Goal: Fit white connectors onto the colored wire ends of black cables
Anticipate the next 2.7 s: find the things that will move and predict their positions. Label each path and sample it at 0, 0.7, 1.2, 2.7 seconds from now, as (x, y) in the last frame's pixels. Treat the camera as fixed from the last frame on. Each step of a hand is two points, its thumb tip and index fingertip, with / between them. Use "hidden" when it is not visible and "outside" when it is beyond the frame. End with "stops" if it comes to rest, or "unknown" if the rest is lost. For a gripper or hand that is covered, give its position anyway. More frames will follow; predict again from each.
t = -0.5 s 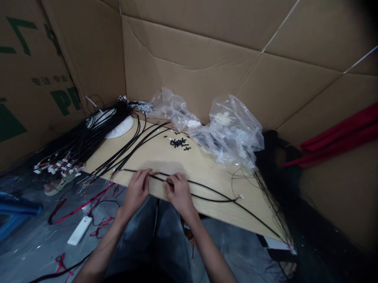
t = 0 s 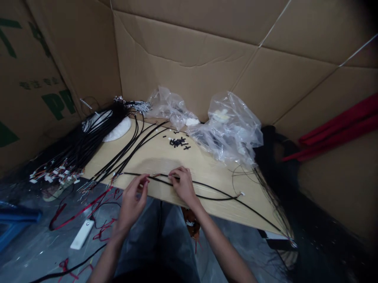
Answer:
black cable with bare colored wire ends: (224, 194) (230, 195) (230, 195) (230, 214)
left hand: (149, 182)/(148, 175) (161, 179)/(160, 175) (161, 184)/(161, 177) (143, 188)/(146, 183)
right hand: (167, 173)/(169, 170) (169, 182)/(168, 181) (173, 145)/(176, 144) (179, 231)/(173, 226)

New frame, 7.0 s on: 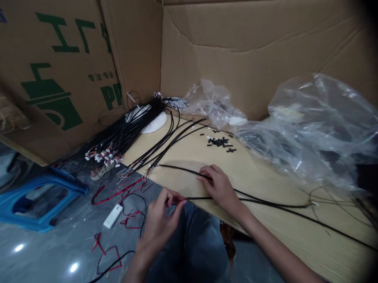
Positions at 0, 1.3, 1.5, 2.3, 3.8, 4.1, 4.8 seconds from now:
black cable with bare colored wire ends: (278, 208) (277, 204) (277, 204) (264, 201) (268, 200) (279, 205) (262, 198)
black cable with white connector: (233, 189) (247, 185) (256, 184) (250, 182) (254, 187) (264, 189) (241, 172)
left hand: (181, 198)/(180, 197) (164, 171)/(157, 175) (153, 165)/(149, 168) (177, 197)/(165, 205) (178, 193)/(163, 199) (175, 193)/(160, 201) (173, 186)/(160, 194)
right hand: (198, 175)/(198, 175) (200, 177)/(195, 181) (209, 171)/(206, 174) (192, 194)/(182, 188) (207, 172)/(209, 171) (207, 169)/(209, 171) (205, 173)/(205, 175)

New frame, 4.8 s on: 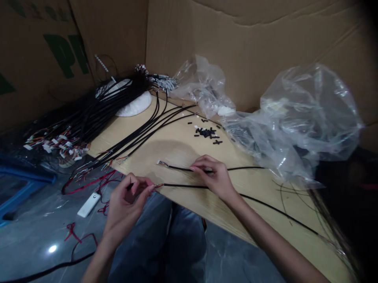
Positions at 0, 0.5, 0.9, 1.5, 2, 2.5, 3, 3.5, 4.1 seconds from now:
black cable with bare colored wire ends: (248, 197) (241, 193) (240, 193) stops
black cable with white connector: (230, 169) (216, 168) stops
small black sleeve: hidden hidden hidden hidden hidden (138, 174) (150, 175) (161, 176) (166, 174)
left hand: (152, 184)/(135, 195) (155, 181)/(136, 188) (156, 184)/(137, 192) (158, 182)/(139, 185) (159, 181)/(140, 180) (163, 181)/(144, 181) (152, 172)/(156, 180) (165, 177)/(162, 173) (170, 175)/(166, 170)
right hand: (190, 167)/(189, 169) (161, 180)/(157, 181) (163, 181)/(159, 183) (166, 184)/(160, 184) (168, 180)/(159, 184) (167, 176)/(163, 180) (170, 174)/(167, 176) (172, 173)/(169, 173) (175, 174)/(170, 173)

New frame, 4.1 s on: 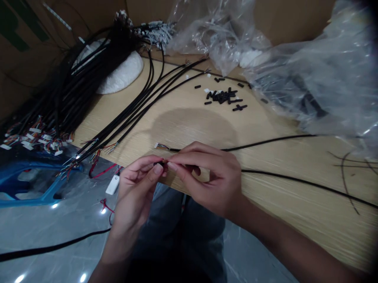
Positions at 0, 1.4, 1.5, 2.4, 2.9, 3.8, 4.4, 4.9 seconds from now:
black cable with bare colored wire ends: (278, 175) (270, 174) (270, 174) (272, 174) (270, 174) (271, 174) (283, 178) (333, 205)
left hand: (164, 165)/(160, 157) (166, 164)/(160, 157) (167, 165)/(160, 157) (163, 165)/(158, 160) (164, 166)/(160, 160) (165, 166)/(160, 160) (161, 163)/(160, 162) (163, 185)/(167, 183)
right hand: (173, 162)/(165, 162) (178, 164)/(168, 171) (178, 166)/(167, 170) (180, 168)/(172, 183) (184, 167)/(176, 183) (175, 165)/(172, 137) (181, 172)/(176, 152) (213, 182)/(201, 184)

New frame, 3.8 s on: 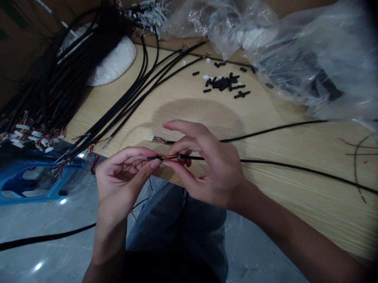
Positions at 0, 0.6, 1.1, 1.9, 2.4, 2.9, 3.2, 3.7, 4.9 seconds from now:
black cable with bare colored wire ends: (278, 164) (292, 167) (350, 196) (348, 229) (303, 199) (276, 190) (276, 190) (276, 190) (265, 195)
left hand: (160, 159)/(155, 153) (157, 156)/(156, 155) (159, 179)/(164, 177) (174, 196)/(189, 201) (195, 180)/(197, 170) (168, 219)/(177, 210) (152, 226)/(162, 226) (143, 217)/(148, 215) (91, 189)/(111, 196)
right hand: (171, 157)/(165, 127) (179, 165)/(173, 144) (213, 174)/(199, 177) (188, 193)/(184, 180) (243, 101)/(244, 96) (236, 93)/(239, 88) (232, 95)/(235, 89) (230, 92)/(232, 88) (137, 180)/(133, 183)

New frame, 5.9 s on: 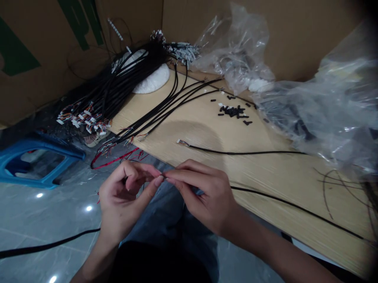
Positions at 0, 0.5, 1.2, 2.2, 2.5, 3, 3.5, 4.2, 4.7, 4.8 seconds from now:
black cable with bare colored wire ends: (266, 195) (264, 192) (267, 193) (273, 193) (275, 197) (282, 202) (281, 199) (284, 195) (282, 194) (280, 193)
small black sleeve: hidden hidden hidden hidden hidden (167, 181) (168, 182) (170, 190) (171, 194) (171, 194)
left hand: (159, 179)/(134, 191) (158, 176)/(134, 196) (159, 176)/(132, 192) (153, 165)/(142, 184) (158, 169)/(166, 178) (173, 183)/(164, 162) (173, 185)/(161, 170) (169, 191)/(164, 170) (172, 195)/(165, 174) (174, 195)/(165, 174)
right hand: (174, 178)/(162, 180) (173, 179)/(164, 179) (178, 179)/(164, 176) (188, 179)/(170, 177) (184, 176)/(172, 176) (187, 180)/(176, 179) (188, 183)/(181, 183) (197, 187)/(183, 194) stops

